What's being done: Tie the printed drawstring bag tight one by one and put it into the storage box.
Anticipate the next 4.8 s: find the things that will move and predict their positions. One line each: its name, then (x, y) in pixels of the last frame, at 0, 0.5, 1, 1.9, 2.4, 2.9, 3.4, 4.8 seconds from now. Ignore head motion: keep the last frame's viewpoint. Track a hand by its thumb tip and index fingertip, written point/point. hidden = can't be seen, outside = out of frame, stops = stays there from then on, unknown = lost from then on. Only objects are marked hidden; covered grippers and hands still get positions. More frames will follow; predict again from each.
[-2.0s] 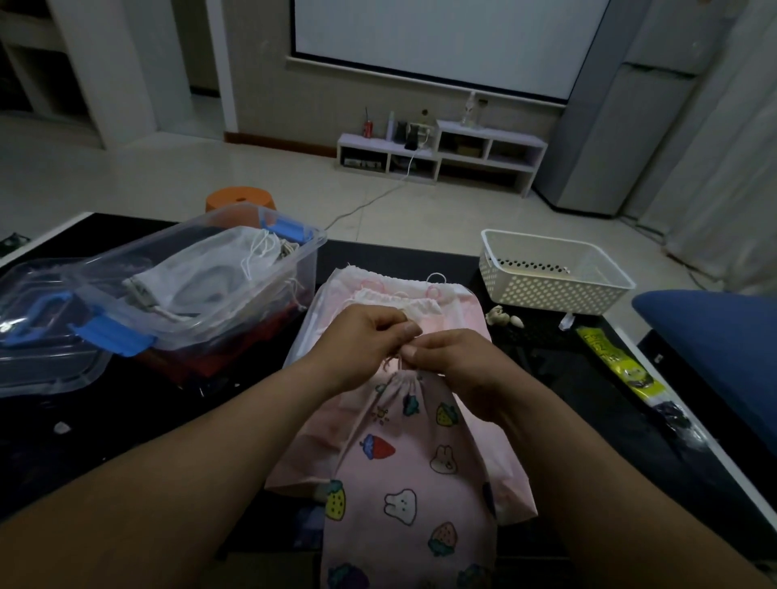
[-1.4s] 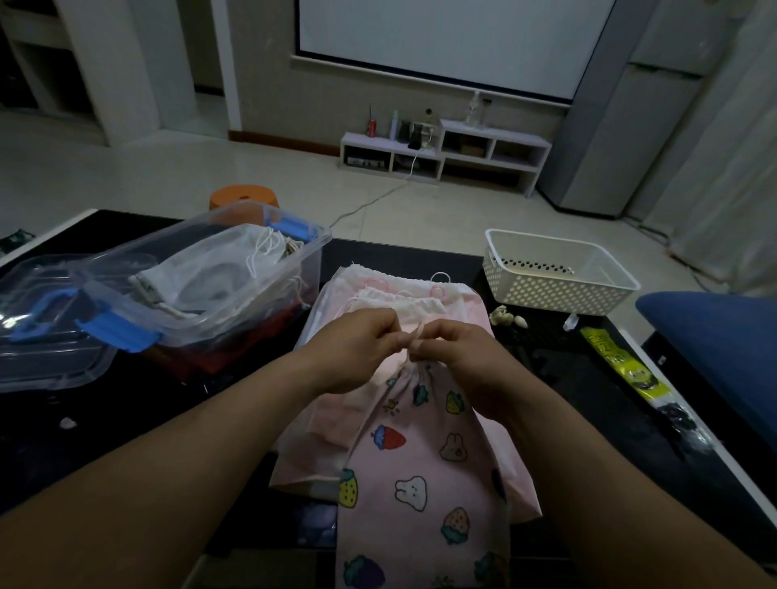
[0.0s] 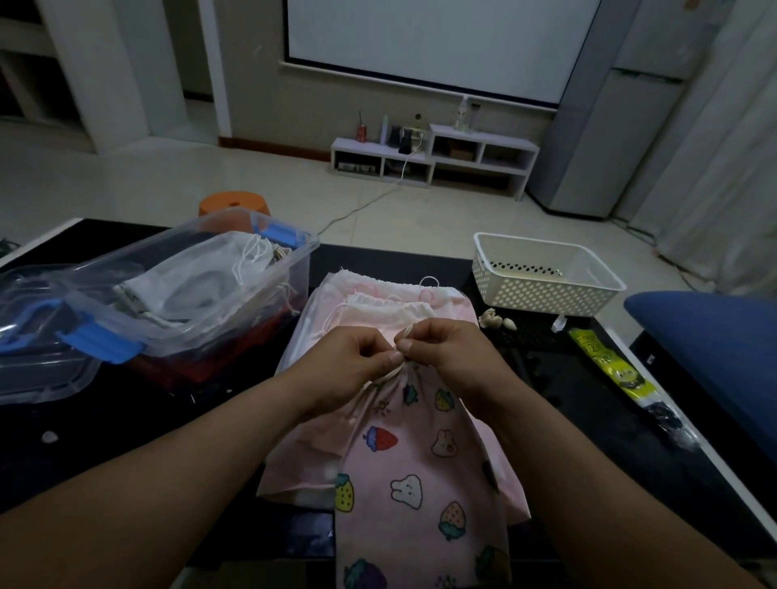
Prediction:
pink fruit-and-bunny printed drawstring bag: (418, 471) (417, 475) (408, 482) (388, 465) (407, 476) (388, 426) (274, 318) (215, 290)
left hand: (400, 352)/(394, 366) (397, 358)/(397, 365) (391, 365)/(388, 369) (391, 335)/(390, 355) (377, 364)/(360, 373) (388, 366)/(390, 378) (186, 251)/(193, 268) (186, 288)/(184, 297)
right hand: (403, 344)/(397, 344) (398, 345)/(392, 347) (391, 353)/(390, 358) (395, 339)/(388, 351) (413, 351)/(409, 360) (425, 317)/(414, 337) (336, 247)/(335, 271) (227, 286)/(247, 278)

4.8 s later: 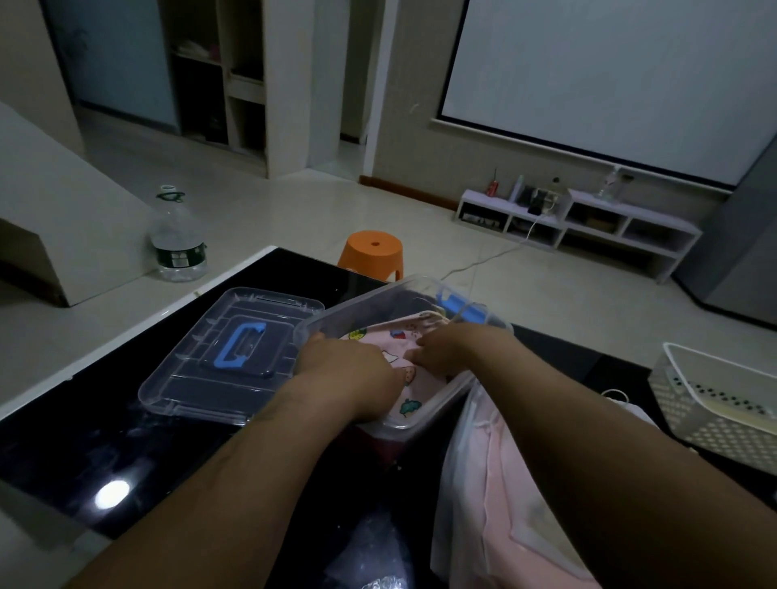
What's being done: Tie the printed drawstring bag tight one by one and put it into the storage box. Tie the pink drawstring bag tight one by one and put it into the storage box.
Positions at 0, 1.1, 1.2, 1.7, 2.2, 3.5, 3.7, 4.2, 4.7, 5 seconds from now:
pink fruit-and-bunny printed drawstring bag: (401, 355) (408, 336) (409, 337) (409, 344) (437, 339) (420, 365) stops
small translucent white drawstring bag: (544, 525) (544, 525) (544, 525) (544, 525) (544, 525) (570, 515) (577, 512) (581, 522) (595, 572) (593, 546)
left hand: (403, 364)/(386, 364) (408, 374)/(408, 381) (412, 371)/(409, 376) (425, 365)/(417, 370) (434, 350)/(431, 349) (538, 484)/(508, 500) (543, 477)/(515, 485) (547, 503)/(521, 523) (533, 527)/(537, 531) (558, 431)/(563, 446)
right hand: (408, 351)/(420, 342) (474, 303)/(480, 307) (470, 290)/(481, 297) (439, 347)/(443, 347) (459, 305)/(455, 303) (615, 557)/(601, 545) (625, 551)/(602, 525) (616, 552)/(599, 534) (636, 514)/(610, 526) (629, 461)/(603, 460)

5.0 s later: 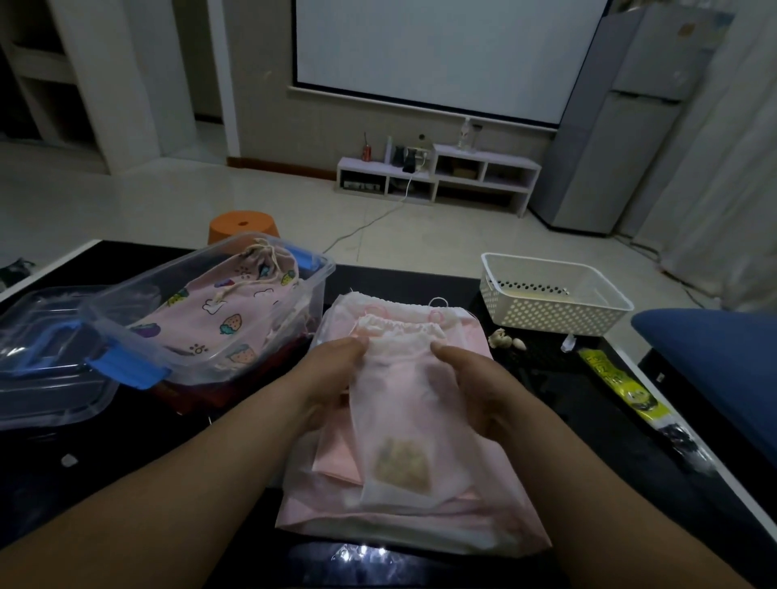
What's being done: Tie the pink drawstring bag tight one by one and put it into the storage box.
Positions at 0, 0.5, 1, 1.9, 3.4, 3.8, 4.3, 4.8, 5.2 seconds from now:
small translucent white drawstring bag: (409, 419) (418, 415) (419, 420) (421, 422) (418, 420) (429, 425) (430, 420) (432, 422) (429, 431)
left hand: (369, 337)/(380, 349) (383, 315)/(401, 321) (355, 311)/(353, 322) (409, 292)/(415, 322) (411, 347)/(410, 357) (408, 354)/(413, 372) (413, 363)/(412, 367) (418, 359)/(415, 371) (410, 362)/(406, 372)
right hand: (428, 345)/(416, 353) (449, 317)/(435, 319) (483, 333)/(500, 338) (417, 349)/(409, 356) (418, 350)/(413, 356) (417, 348)/(415, 350) (416, 349)/(415, 346) (423, 349)/(418, 344) (416, 350)/(410, 349)

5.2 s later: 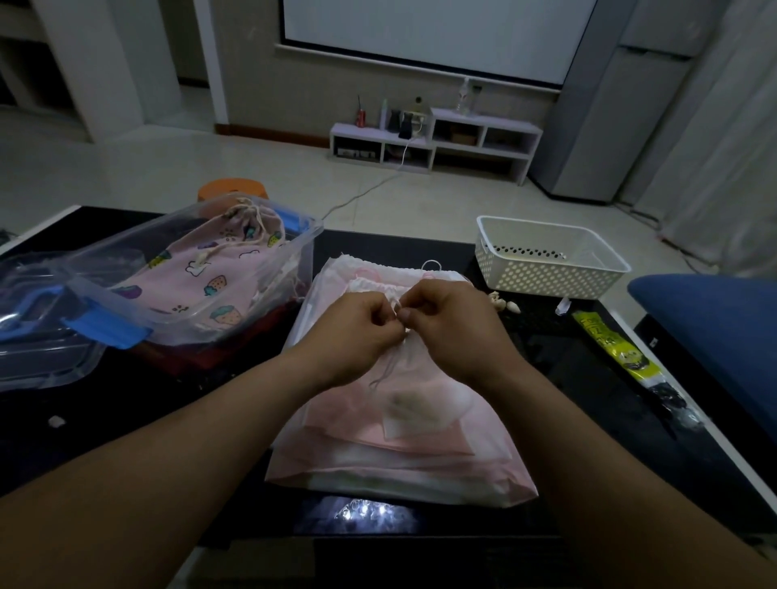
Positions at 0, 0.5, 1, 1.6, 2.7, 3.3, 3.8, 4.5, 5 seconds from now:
small translucent white drawstring bag: (419, 389) (410, 382) (403, 385) (413, 384) (379, 311) (185, 262) (201, 257) (185, 272) (185, 272)
plain pink drawstring bag with white top: (356, 409) (356, 409) (356, 409) (356, 409) (356, 409) (356, 409) (356, 409) (389, 368) (396, 388)
left hand: (400, 322)/(396, 332) (396, 312)/(399, 326) (399, 305)/(390, 329) (382, 293)/(401, 324) (341, 280)/(347, 303) (126, 226)/(111, 201) (187, 265)/(199, 271) (342, 372)/(317, 356) (327, 368)/(318, 375)
right hand: (406, 309)/(399, 307) (404, 300)/(401, 304) (410, 300)/(406, 311) (432, 294)/(426, 306) (413, 288)/(400, 292) (259, 225)/(286, 197) (235, 235)/(230, 215) (459, 374)/(456, 376) (446, 381)/(467, 380)

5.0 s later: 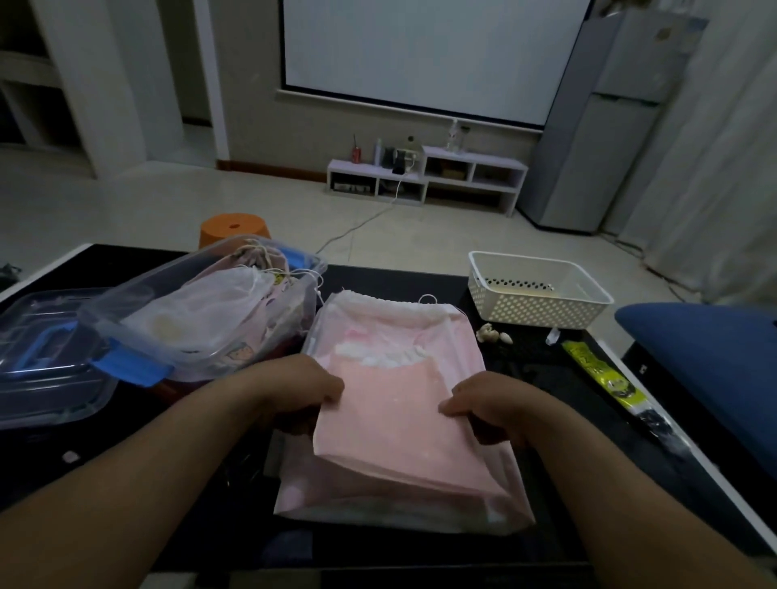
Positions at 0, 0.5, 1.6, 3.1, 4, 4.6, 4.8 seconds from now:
plain pink drawstring bag with white top: (398, 419) (393, 442) (398, 464) (406, 477) (392, 501) (389, 504) (388, 494)
left hand: (332, 400)/(324, 407) (354, 395)/(348, 396) (336, 326)/(353, 336) (397, 297)/(395, 324) (386, 291)/(410, 298) (393, 284)/(412, 289) (418, 318)/(409, 340)
right hand: (445, 412)/(465, 410) (417, 373)/(417, 381) (460, 334)/(455, 348) (400, 358)/(386, 364) (375, 387)/(369, 401) (380, 384)/(371, 402) (397, 374)/(391, 394)

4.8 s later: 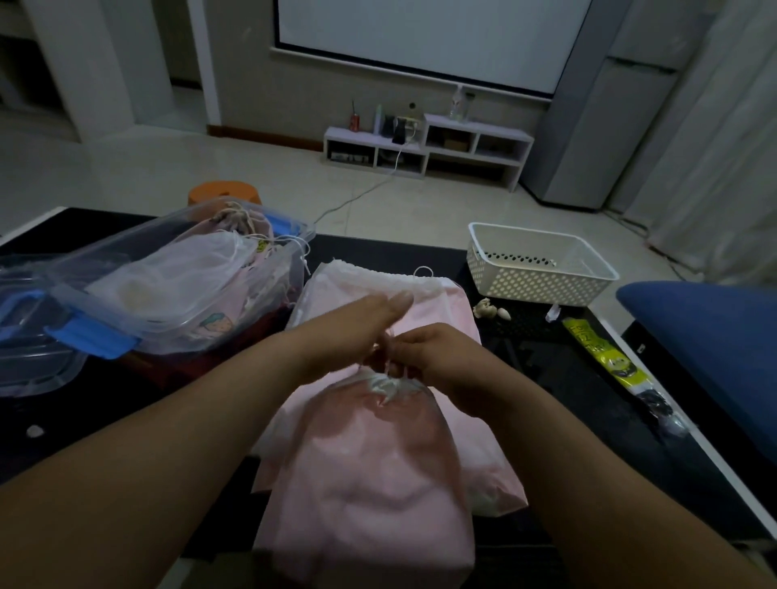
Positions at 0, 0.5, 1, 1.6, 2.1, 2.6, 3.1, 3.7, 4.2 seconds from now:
plain pink drawstring bag with white top: (371, 476) (403, 481) (414, 478) (412, 482) (406, 481) (435, 474) (404, 470) (399, 417) (407, 406)
left hand: (410, 289)/(401, 313) (376, 355)/(376, 377) (389, 364)/(387, 370) (394, 361)/(393, 367) (381, 365)/(385, 377) (382, 347)/(370, 365) (353, 380)/(333, 376) (357, 321)/(347, 316) (383, 439)/(381, 416)
right hand: (387, 348)/(380, 369) (391, 355)/(393, 366) (397, 363)/(399, 361) (394, 355)/(396, 356) (380, 354)/(378, 355) (405, 336)/(404, 342) (407, 334)/(410, 347) (443, 315)/(452, 341) (437, 381)/(442, 372)

